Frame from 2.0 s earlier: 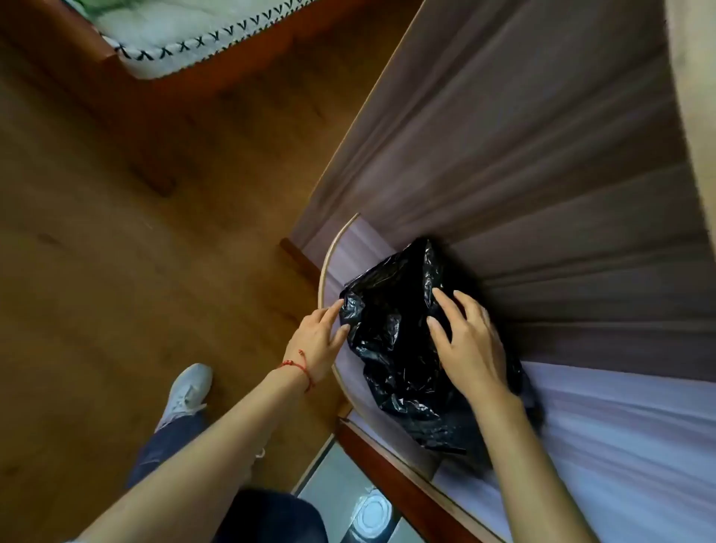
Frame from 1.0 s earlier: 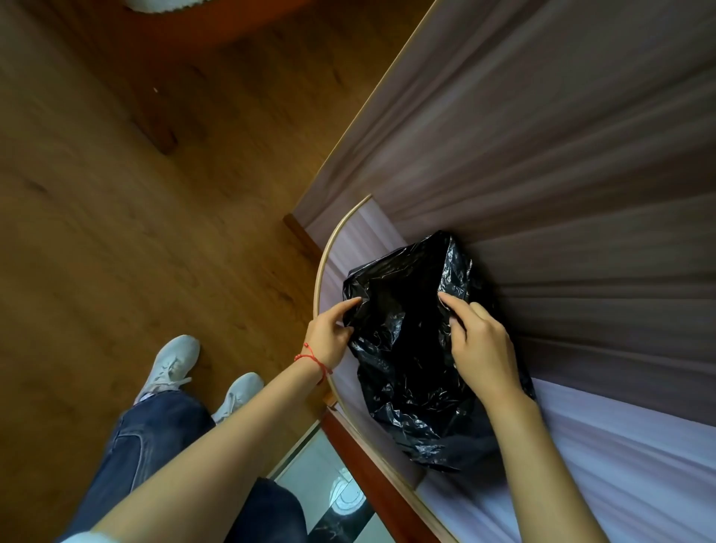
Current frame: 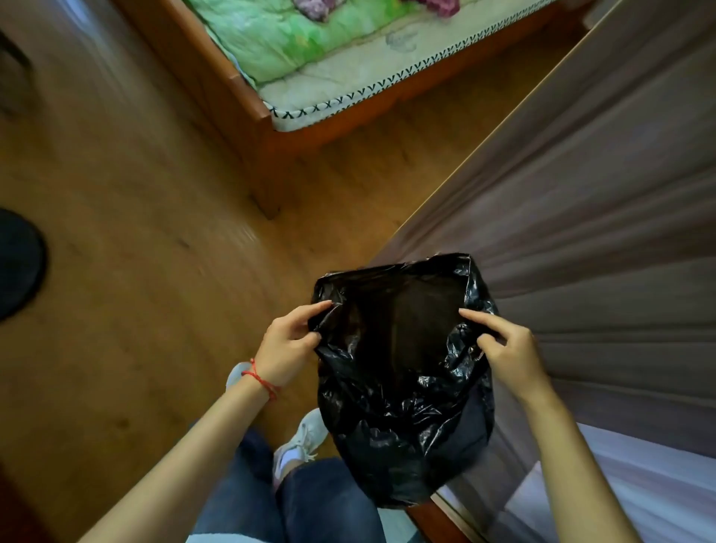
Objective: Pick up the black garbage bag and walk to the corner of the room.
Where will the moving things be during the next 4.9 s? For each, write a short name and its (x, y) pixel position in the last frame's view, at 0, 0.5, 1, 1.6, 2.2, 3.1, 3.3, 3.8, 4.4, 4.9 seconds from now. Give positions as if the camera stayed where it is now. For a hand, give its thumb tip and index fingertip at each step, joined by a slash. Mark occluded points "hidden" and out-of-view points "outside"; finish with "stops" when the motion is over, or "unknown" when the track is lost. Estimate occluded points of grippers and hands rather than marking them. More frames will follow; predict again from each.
black garbage bag: (403, 372) (296, 319) (166, 231) (119, 132) outside outside outside outside outside outside
left hand: (317, 335)/(334, 298) (230, 292)/(227, 261) (102, 240)/(94, 196) (39, 150)/(14, 84) outside outside outside outside outside outside
right hand: (480, 339)/(457, 310) (362, 302)/(366, 279) (257, 235)/(258, 195) (214, 129)/(212, 81) (165, 11)/outside outside outside outside outside outside

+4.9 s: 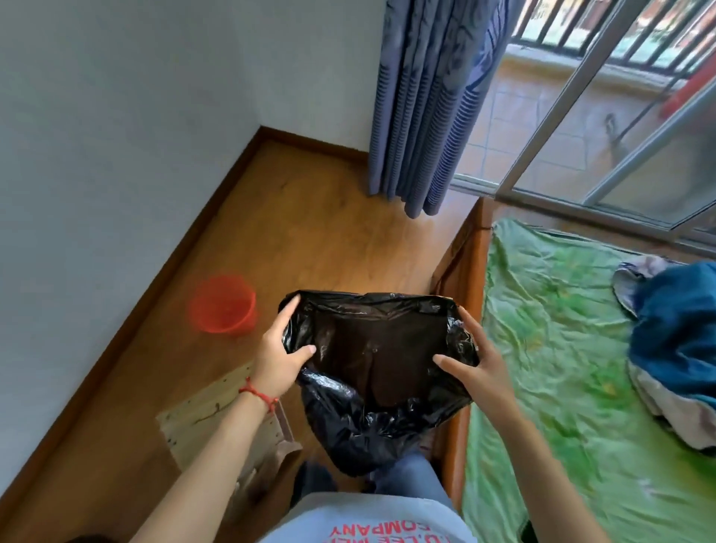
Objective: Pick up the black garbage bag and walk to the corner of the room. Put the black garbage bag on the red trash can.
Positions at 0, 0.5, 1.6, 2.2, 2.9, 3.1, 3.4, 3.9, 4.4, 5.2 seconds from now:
black garbage bag: (378, 372) (361, 274) (179, 182) (147, 185) (147, 224) (150, 232) (161, 248) (174, 262) (184, 270) (176, 278)
left hand: (315, 344)/(301, 292) (302, 267)/(280, 226) (131, 210)/(88, 196) (119, 230)/(71, 235) (124, 263)/(88, 268) (128, 270)/(96, 276) (142, 284)/(114, 289) (164, 297)/(138, 301) (179, 299)/(155, 305) (161, 308)/(135, 314)
right hand: (432, 357)/(453, 306) (403, 250)/(412, 205) (205, 147)/(189, 114) (153, 152)/(122, 134) (159, 194)/(135, 177) (166, 205)/(144, 187) (176, 222)/(157, 206) (184, 237)/(165, 222) (196, 250)/(177, 235) (191, 257)/(172, 242)

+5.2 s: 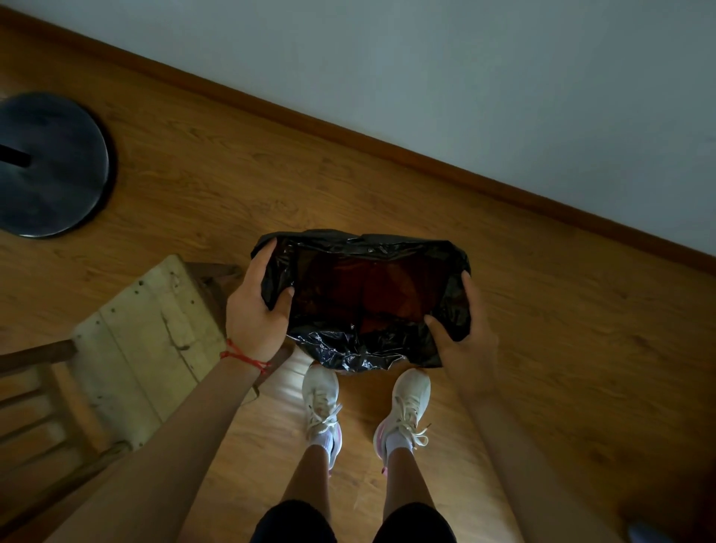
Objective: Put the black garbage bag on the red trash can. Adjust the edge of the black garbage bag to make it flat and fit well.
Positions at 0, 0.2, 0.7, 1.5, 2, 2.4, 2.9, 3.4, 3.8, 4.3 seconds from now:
black garbage bag: (365, 300) (358, 304) (366, 299) (367, 313) (361, 310) (364, 306) (368, 318) (366, 321) (366, 330) (371, 319)
left hand: (291, 283)/(272, 237) (286, 295)/(269, 251) (305, 296)/(294, 254) (308, 316)/(290, 285) (312, 308)/(293, 280) (318, 300)/(300, 271) (320, 305)/(304, 287) (321, 319)/(301, 300) (348, 314)/(350, 292) (356, 310)/(342, 275)
right hand: (425, 316)/(463, 268) (418, 314)/(453, 267) (416, 306)/(447, 265) (417, 309)/(433, 270) (403, 302)/(418, 269) (404, 292)/(414, 259) (413, 310)/(420, 267) (423, 285)/(433, 255) (390, 298)/(383, 278) (388, 295)/(383, 266)

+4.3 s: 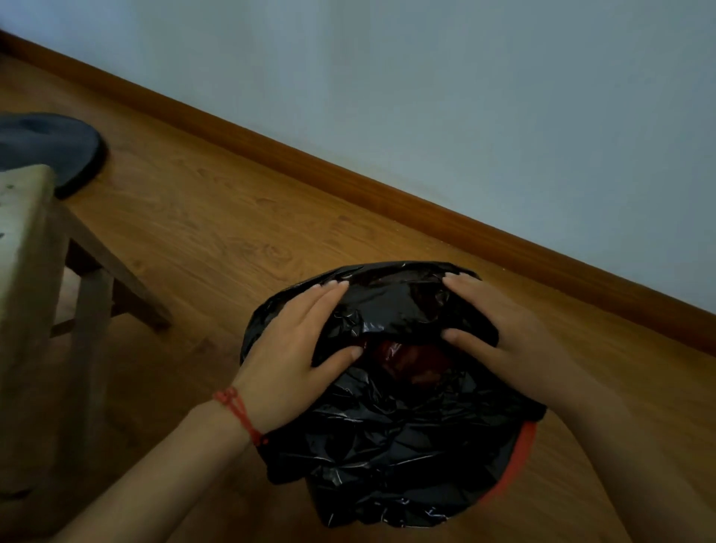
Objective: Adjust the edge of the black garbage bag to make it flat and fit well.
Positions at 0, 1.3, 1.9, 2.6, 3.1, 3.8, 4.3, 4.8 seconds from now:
black garbage bag: (397, 390) (427, 325) (421, 323) (424, 318) (426, 321) (425, 312) (430, 312) (439, 314)
left hand: (368, 351)/(352, 273) (384, 263)/(363, 218) (397, 319)/(410, 286) (393, 340)/(404, 310) (333, 311)/(344, 303) (331, 285)/(329, 298) (342, 274)/(336, 293) (338, 280)/(336, 290)
right hand: (444, 334)/(435, 273) (501, 272)/(507, 233) (459, 338)/(450, 295) (439, 357)/(438, 313) (529, 354)/(511, 341) (541, 347)/(522, 361) (542, 351)/(542, 351) (566, 346)/(565, 344)

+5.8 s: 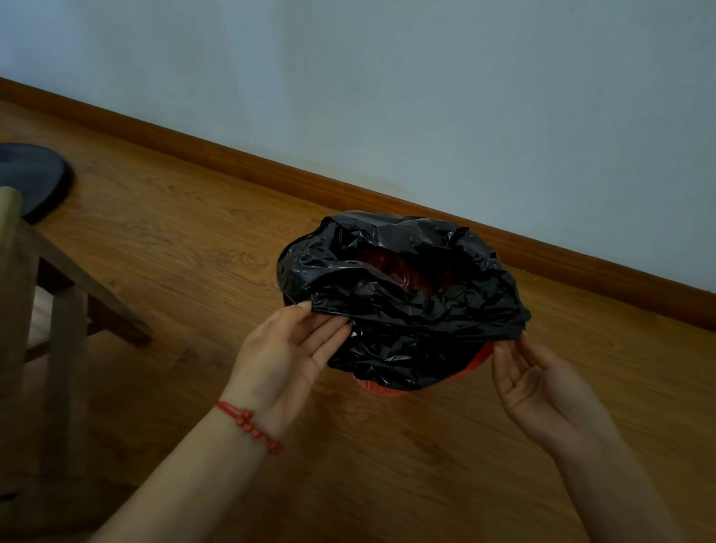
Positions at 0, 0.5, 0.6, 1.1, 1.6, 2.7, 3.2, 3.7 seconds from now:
black garbage bag: (403, 297) (400, 298) (399, 297) (394, 298) (395, 291) (396, 284) (401, 281) (402, 285)
left hand: (313, 298)/(332, 294) (317, 312)/(336, 304) (320, 307)/(334, 302) (341, 335)/(336, 350) (341, 315)/(358, 304) (340, 338)/(344, 357) (365, 303)/(378, 296) (347, 332)/(349, 337)
right hand: (510, 322)/(499, 322) (505, 324)/(492, 322) (522, 311)/(488, 315) (430, 345)/(413, 350) (429, 326)/(412, 320) (442, 340)/(426, 338) (447, 334)/(426, 323) (461, 351)/(442, 348)

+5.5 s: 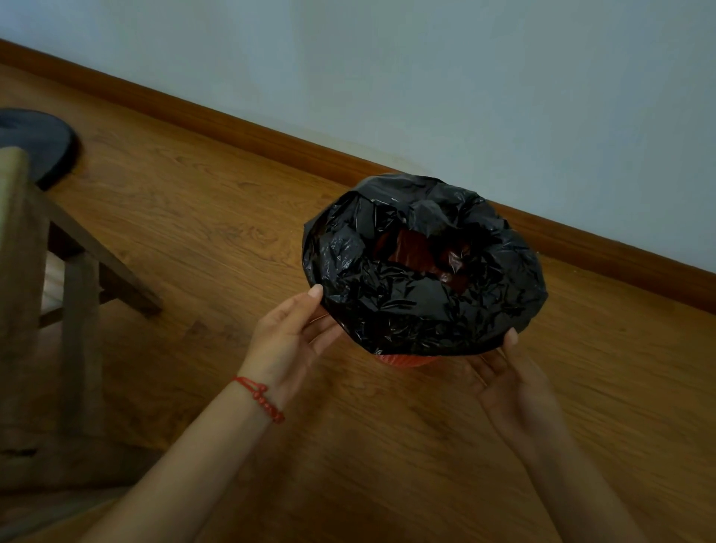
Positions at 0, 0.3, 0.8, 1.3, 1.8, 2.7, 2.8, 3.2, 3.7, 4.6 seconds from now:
black garbage bag: (423, 265) (423, 261) (419, 259) (418, 263) (416, 263) (411, 256) (411, 256) (416, 259) (402, 257) (390, 257)
left hand: (321, 289)/(338, 289) (332, 307)/(337, 312) (316, 298)/(331, 293) (326, 298)/(332, 302) (339, 303)/(357, 315) (387, 310)/(380, 314) (380, 309)/(366, 312) (370, 311)/(370, 309) (373, 312)/(375, 322) (375, 319)/(378, 333)
right hand: (505, 330)/(482, 327) (512, 311)/(492, 303) (505, 322)/(466, 319) (467, 340)/(457, 334) (490, 341)/(463, 344) (422, 321)/(409, 329) (421, 323)/(405, 332) (449, 315)/(422, 338) (420, 327)/(402, 336) (418, 323)/(396, 339)

